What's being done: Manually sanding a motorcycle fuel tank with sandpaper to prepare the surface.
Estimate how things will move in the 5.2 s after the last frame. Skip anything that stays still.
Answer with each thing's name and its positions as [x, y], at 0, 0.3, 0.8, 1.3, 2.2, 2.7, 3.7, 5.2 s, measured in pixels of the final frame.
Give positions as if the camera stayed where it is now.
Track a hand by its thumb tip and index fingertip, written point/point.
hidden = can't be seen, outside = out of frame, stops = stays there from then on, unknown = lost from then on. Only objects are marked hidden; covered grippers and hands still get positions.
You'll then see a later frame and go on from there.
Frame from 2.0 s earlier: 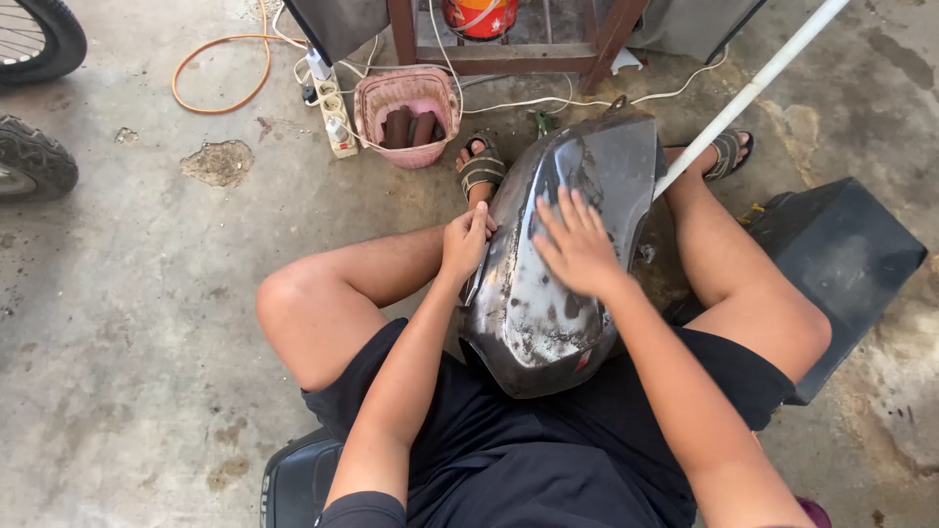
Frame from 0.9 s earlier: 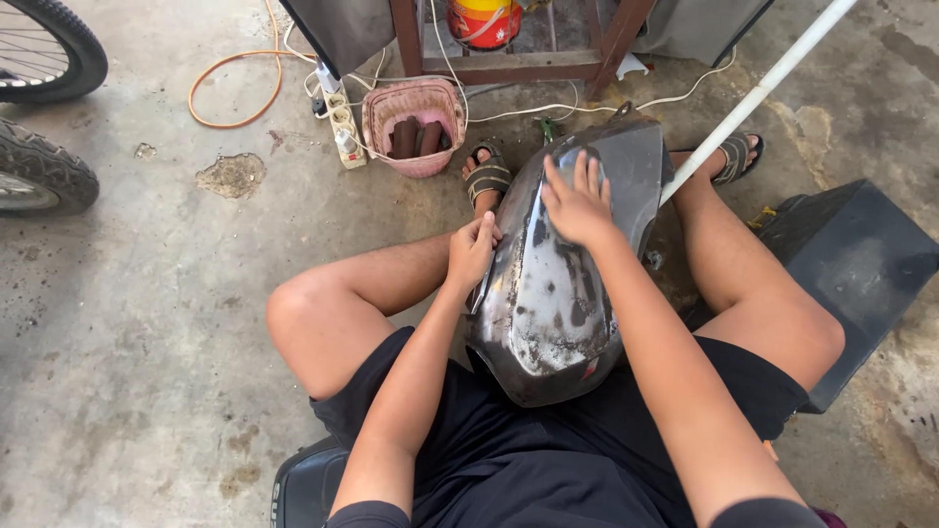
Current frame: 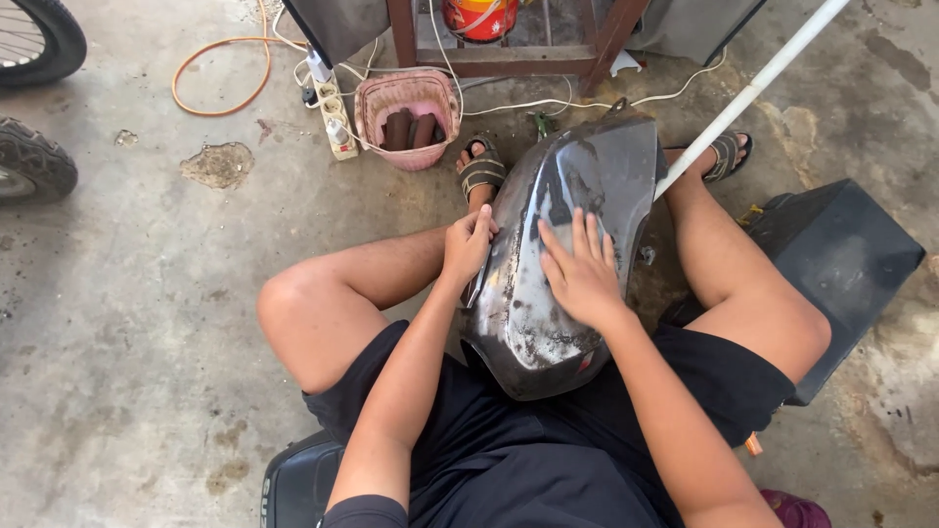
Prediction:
small piece of sandpaper: [578, 243] [576, 189] [575, 245] [566, 175] [558, 243] [562, 162] [560, 246] [556, 212]
right hand: [544, 253]/[539, 222] [541, 196]/[541, 171] [540, 255]/[534, 225] [533, 186]/[532, 160] [525, 260]/[525, 228] [528, 172]/[538, 147] [529, 262]/[526, 230] [526, 229]/[529, 195]

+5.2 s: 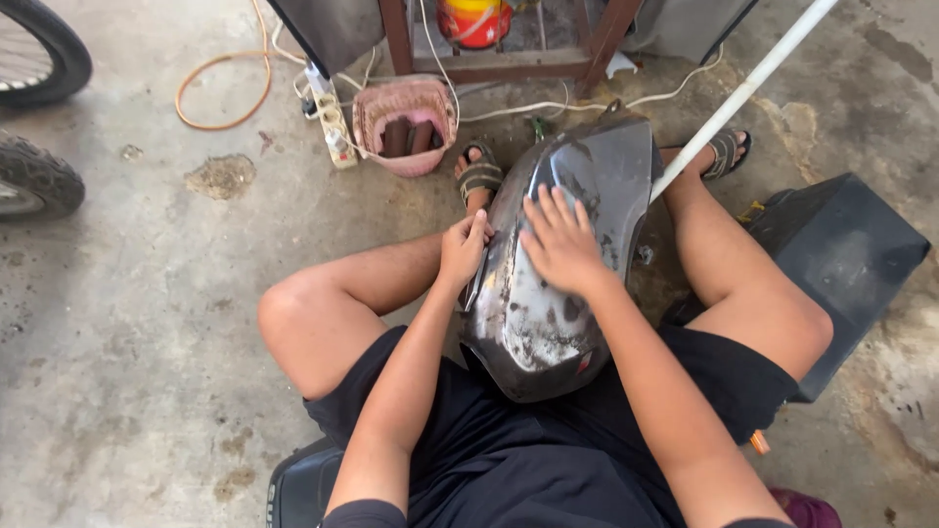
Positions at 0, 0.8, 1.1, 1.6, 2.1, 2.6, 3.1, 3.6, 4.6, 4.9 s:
small piece of sandpaper: [553, 217] [552, 226] [558, 237] [552, 220] [548, 166] [551, 234] [548, 247] [551, 169] [547, 273] [555, 173]
right hand: [523, 235]/[525, 201] [520, 241]/[525, 207] [524, 251]/[528, 218] [520, 239]/[524, 204] [513, 177]/[524, 152] [519, 250]/[522, 220] [516, 260]/[518, 230] [515, 179]/[526, 153] [514, 291]/[516, 251] [525, 187]/[532, 159]

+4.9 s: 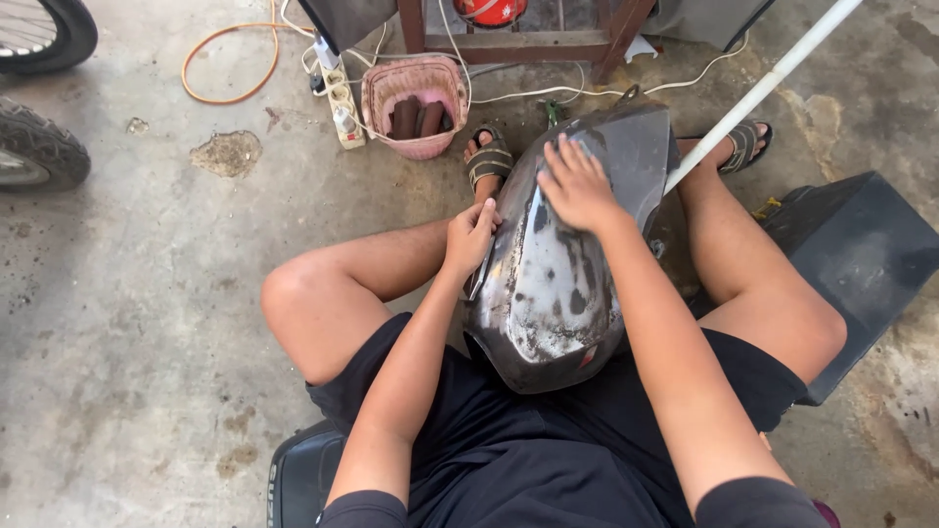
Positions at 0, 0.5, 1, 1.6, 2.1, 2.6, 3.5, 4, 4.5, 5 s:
small piece of sandpaper: [569, 164] [567, 267] [562, 184] [573, 160] [576, 186] [587, 250] [573, 208] [558, 239] [571, 154] [563, 214]
right hand: [538, 177]/[546, 148] [532, 290]/[534, 251] [529, 199]/[535, 167] [538, 168]/[539, 140] [545, 193]/[538, 169] [551, 265]/[542, 232] [539, 220]/[532, 194] [522, 257]/[504, 230] [534, 164]/[534, 138] [532, 231]/[520, 203]

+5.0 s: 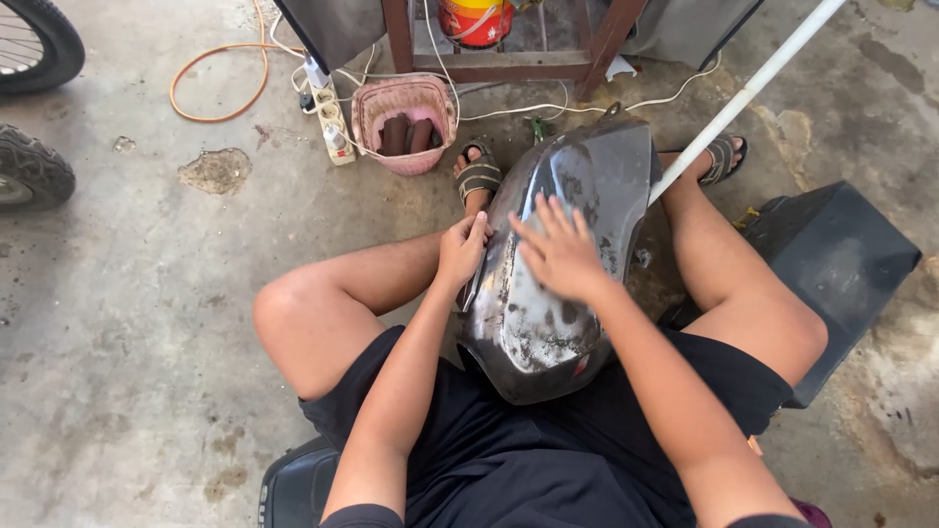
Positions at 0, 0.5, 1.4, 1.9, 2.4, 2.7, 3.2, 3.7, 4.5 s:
small piece of sandpaper: [552, 227] [544, 259] [557, 196] [550, 268] [549, 198] [544, 242] [532, 266] [544, 192] [543, 255]
right hand: [521, 244]/[509, 217] [511, 279]/[492, 252] [526, 213]/[516, 183] [518, 293]/[502, 260] [519, 209]/[518, 178] [513, 264]/[506, 224] [499, 292]/[489, 253] [507, 211]/[512, 180] [504, 286]/[513, 240]

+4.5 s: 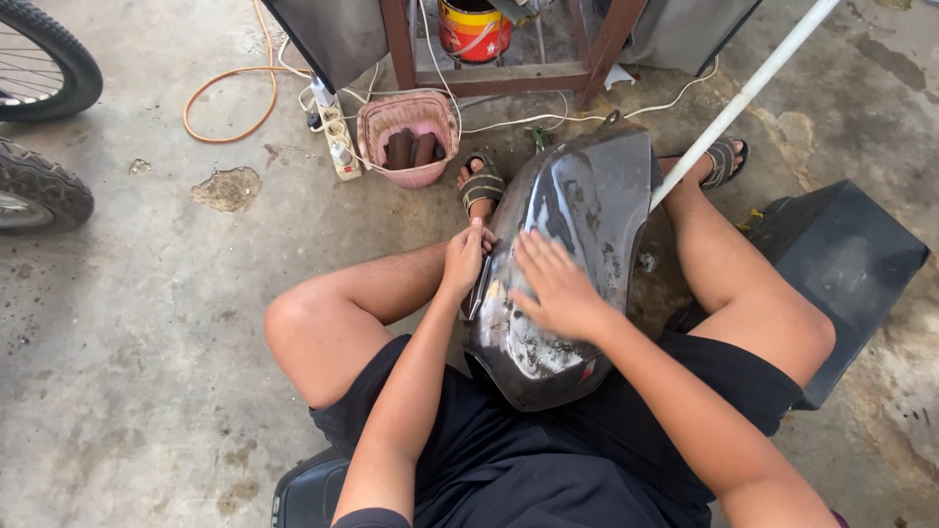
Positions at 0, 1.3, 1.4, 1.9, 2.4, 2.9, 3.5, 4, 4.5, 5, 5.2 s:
small piece of sandpaper: [544, 263] [571, 267] [574, 275] [554, 213] [544, 187] [554, 234] [557, 264] [555, 239] [547, 178] [551, 213] [545, 177]
right hand: [507, 293]/[514, 248] [528, 283]/[545, 240] [534, 300]/[549, 253] [512, 230]/[530, 196] [503, 208]/[522, 172] [514, 251]/[529, 215] [516, 286]/[531, 244] [515, 256]/[529, 219] [506, 195]/[526, 162] [510, 234]/[527, 196] [504, 192]/[525, 161]

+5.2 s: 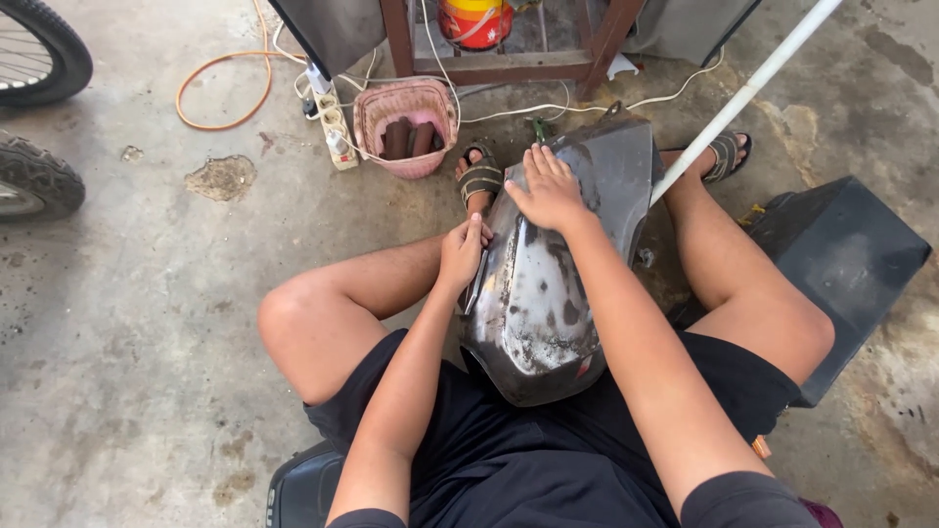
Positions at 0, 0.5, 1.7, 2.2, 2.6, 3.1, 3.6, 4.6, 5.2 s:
small piece of sandpaper: [547, 173] [553, 217] [558, 250] [551, 215] [558, 183] [553, 201] [550, 246] [543, 174] [545, 167]
right hand: [505, 188]/[527, 156] [513, 240]/[527, 197] [517, 265]/[532, 225] [510, 230]/[527, 194] [521, 195]/[537, 165] [513, 217]/[526, 182] [511, 269]/[523, 225] [500, 192]/[521, 159] [504, 183]/[524, 152]

